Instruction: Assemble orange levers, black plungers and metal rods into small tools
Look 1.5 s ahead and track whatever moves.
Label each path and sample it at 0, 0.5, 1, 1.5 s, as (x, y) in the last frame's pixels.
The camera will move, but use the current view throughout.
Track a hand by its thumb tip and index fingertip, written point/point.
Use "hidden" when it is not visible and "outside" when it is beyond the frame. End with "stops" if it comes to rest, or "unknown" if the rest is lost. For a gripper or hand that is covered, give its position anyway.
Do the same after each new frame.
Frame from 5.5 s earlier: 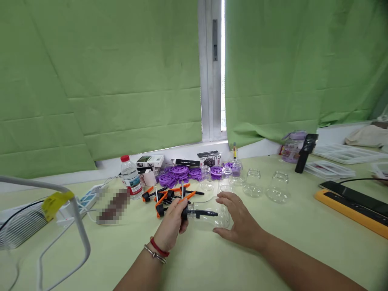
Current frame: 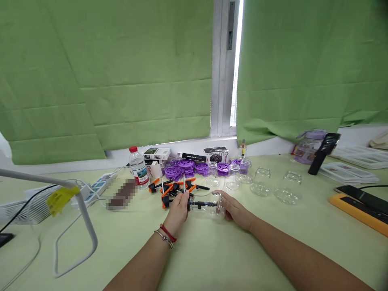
right hand: (221, 197)/(212, 194) (217, 210)/(215, 183) (217, 213)/(212, 188) (221, 195)/(211, 192)

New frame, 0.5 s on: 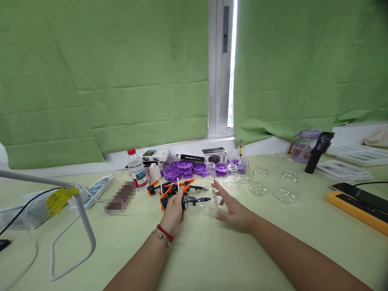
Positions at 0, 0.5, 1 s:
right hand: (216, 210)/(214, 184) (216, 213)/(210, 188) (220, 195)/(210, 192)

